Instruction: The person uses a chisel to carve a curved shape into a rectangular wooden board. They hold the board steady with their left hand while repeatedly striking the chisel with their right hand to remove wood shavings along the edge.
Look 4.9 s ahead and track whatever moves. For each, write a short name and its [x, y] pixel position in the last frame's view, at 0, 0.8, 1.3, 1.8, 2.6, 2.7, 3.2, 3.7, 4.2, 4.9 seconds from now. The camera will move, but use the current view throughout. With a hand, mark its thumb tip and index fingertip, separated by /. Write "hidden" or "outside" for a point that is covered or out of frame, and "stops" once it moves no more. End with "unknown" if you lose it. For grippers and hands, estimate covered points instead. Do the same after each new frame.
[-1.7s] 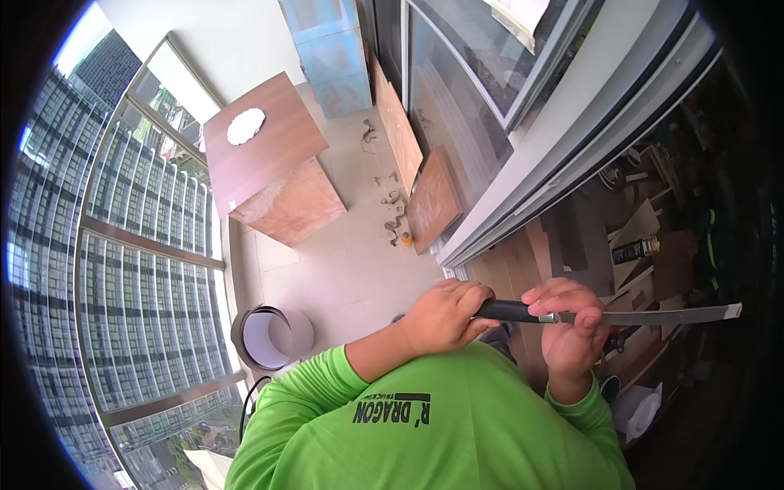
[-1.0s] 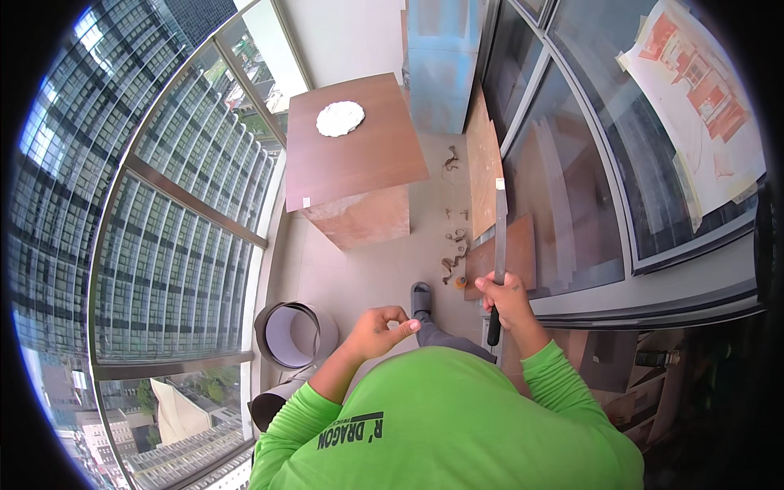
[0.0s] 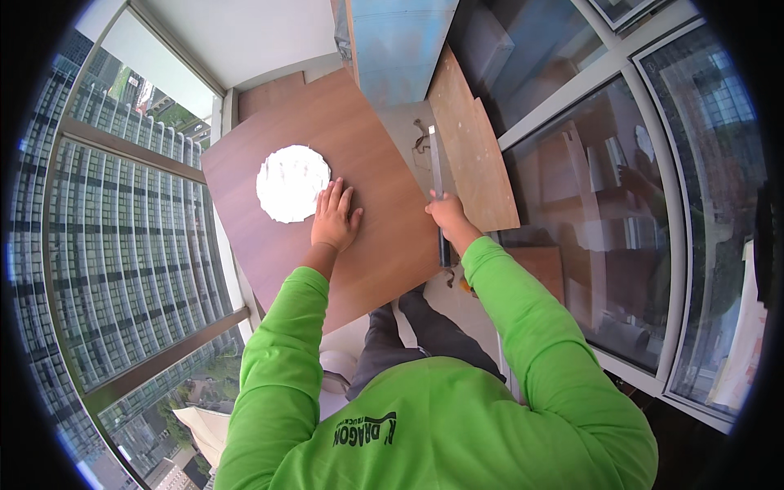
long metal chisel with black handle: [439, 190] [443, 196] [426, 165] [416, 131] [401, 143] [417, 119] [400, 146] [394, 165] [390, 164] [386, 168]
right hand: [425, 207]/[430, 192] [432, 206]/[433, 207] [423, 169]/[423, 181] [414, 133]/[407, 149] [406, 140]/[400, 156] [415, 120]/[408, 136] [401, 147]/[396, 163] [394, 161]/[389, 175] [389, 162]/[387, 180] [382, 172]/[386, 186]

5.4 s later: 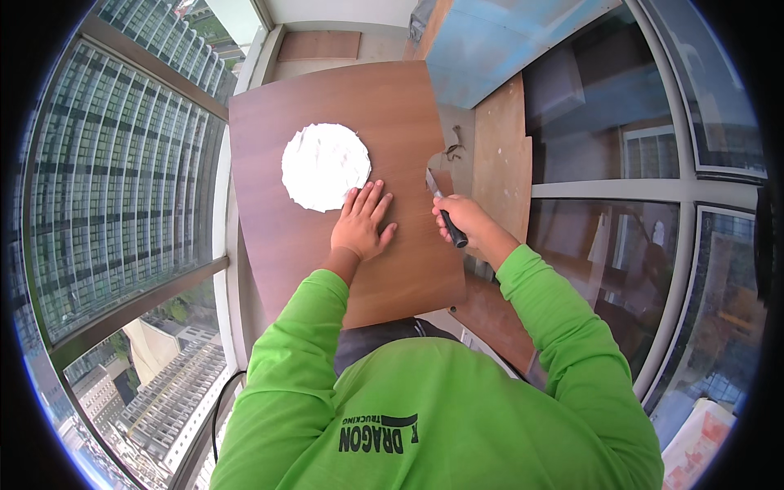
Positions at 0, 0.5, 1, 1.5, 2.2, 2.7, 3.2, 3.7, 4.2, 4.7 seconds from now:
long metal chisel with black handle: [437, 195] [434, 205] [437, 189] [443, 230] [439, 235] [449, 218] [441, 228] [440, 233] [437, 237] [490, 284]
right hand: [435, 197]/[437, 211] [429, 209]/[433, 224] [436, 190]/[436, 208] [443, 238]/[444, 258] [438, 244]/[442, 260] [450, 228]/[450, 246] [439, 239]/[443, 255] [438, 245]/[443, 262] [441, 254]/[440, 268] [473, 316]/[471, 319]

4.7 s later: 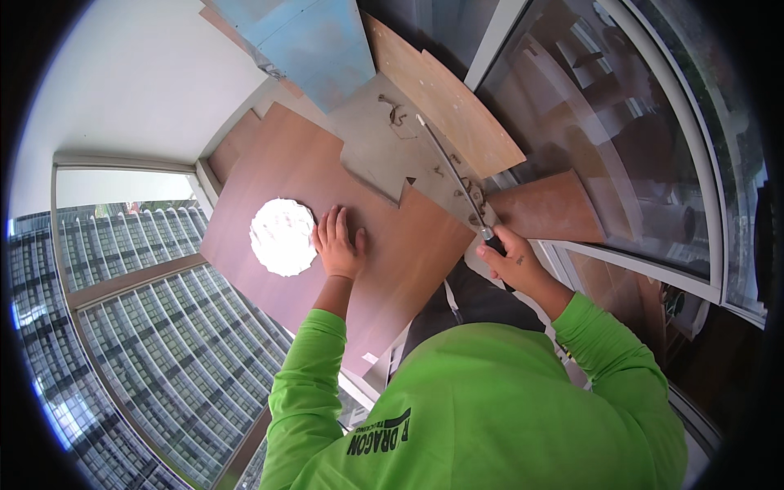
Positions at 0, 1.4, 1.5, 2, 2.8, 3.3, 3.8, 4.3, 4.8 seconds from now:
long metal chisel with black handle: [473, 206] [406, 211] [406, 212] [410, 212] [425, 221] [429, 222] [434, 226] [435, 230] [433, 223]
right hand: [480, 246]/[484, 248] [410, 224]/[426, 227] [407, 222]/[424, 223] [407, 224]/[424, 221] [424, 230]/[438, 229] [431, 232]/[443, 230] [439, 238]/[450, 236] [435, 239]/[447, 236] [432, 233]/[451, 238]

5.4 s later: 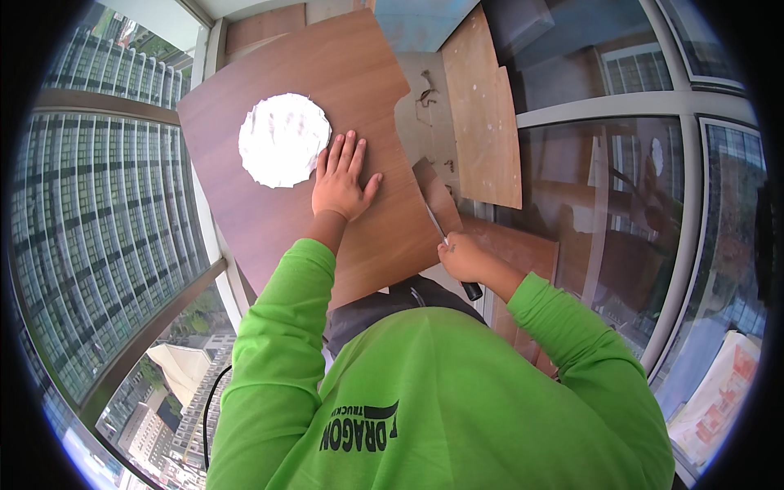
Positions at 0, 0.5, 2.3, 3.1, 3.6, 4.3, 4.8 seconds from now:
long metal chisel with black handle: [442, 235] [450, 251] [454, 262] [466, 250] [444, 212] [429, 211] [431, 210]
right hand: [440, 243]/[450, 253] [448, 262]/[459, 269] [455, 277]/[461, 287] [466, 271]/[471, 278] [429, 240]/[426, 240] [421, 239]/[420, 239] [419, 240]/[422, 240]

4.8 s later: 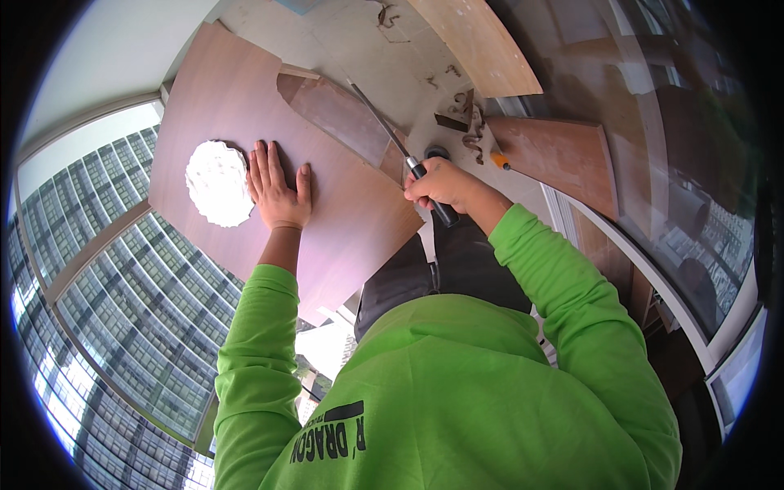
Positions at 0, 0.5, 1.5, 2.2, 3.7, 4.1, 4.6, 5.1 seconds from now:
long metal chisel with black handle: [405, 154] [440, 131] [408, 151] [403, 148] [432, 204] [423, 202] [423, 198] [429, 206]
right hand: [405, 195]/[409, 193] [426, 173]/[428, 172] [412, 192]/[408, 172] [409, 190]/[400, 175] [428, 216]/[447, 230] [421, 212]/[438, 228] [423, 210]/[441, 224] [426, 217]/[443, 232]

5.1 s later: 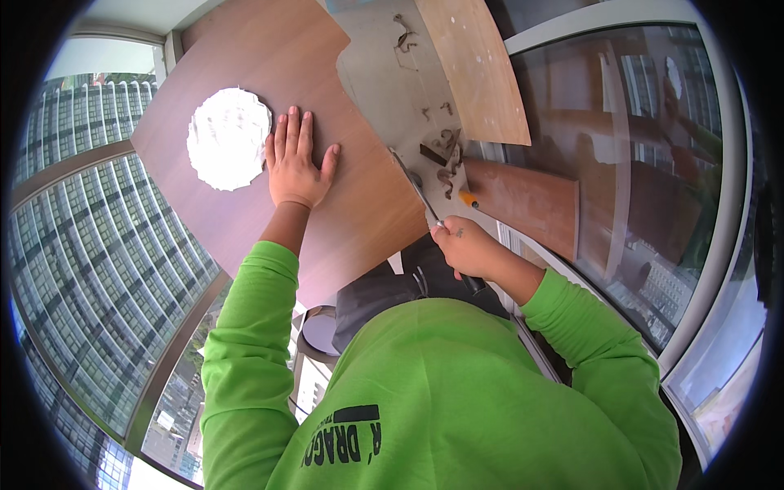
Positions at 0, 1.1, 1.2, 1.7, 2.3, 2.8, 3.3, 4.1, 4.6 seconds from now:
long metal chisel with black handle: [435, 217] [472, 237] [474, 237] [473, 234] [442, 221] [418, 185] [423, 183] [406, 135] [409, 139]
left hand: [334, 145]/[307, 111] [404, 208]/[415, 202] [405, 205]/[416, 202] [391, 179]/[399, 173] [304, 132]/[284, 103] unknown
right hand: [432, 225]/[441, 243] [473, 262]/[474, 262] [473, 261]/[475, 262] [473, 257]/[476, 260] [443, 240]/[450, 253] [417, 192]/[427, 214] [421, 187]/[430, 207] [394, 158]/[396, 147] [394, 165]/[398, 158]

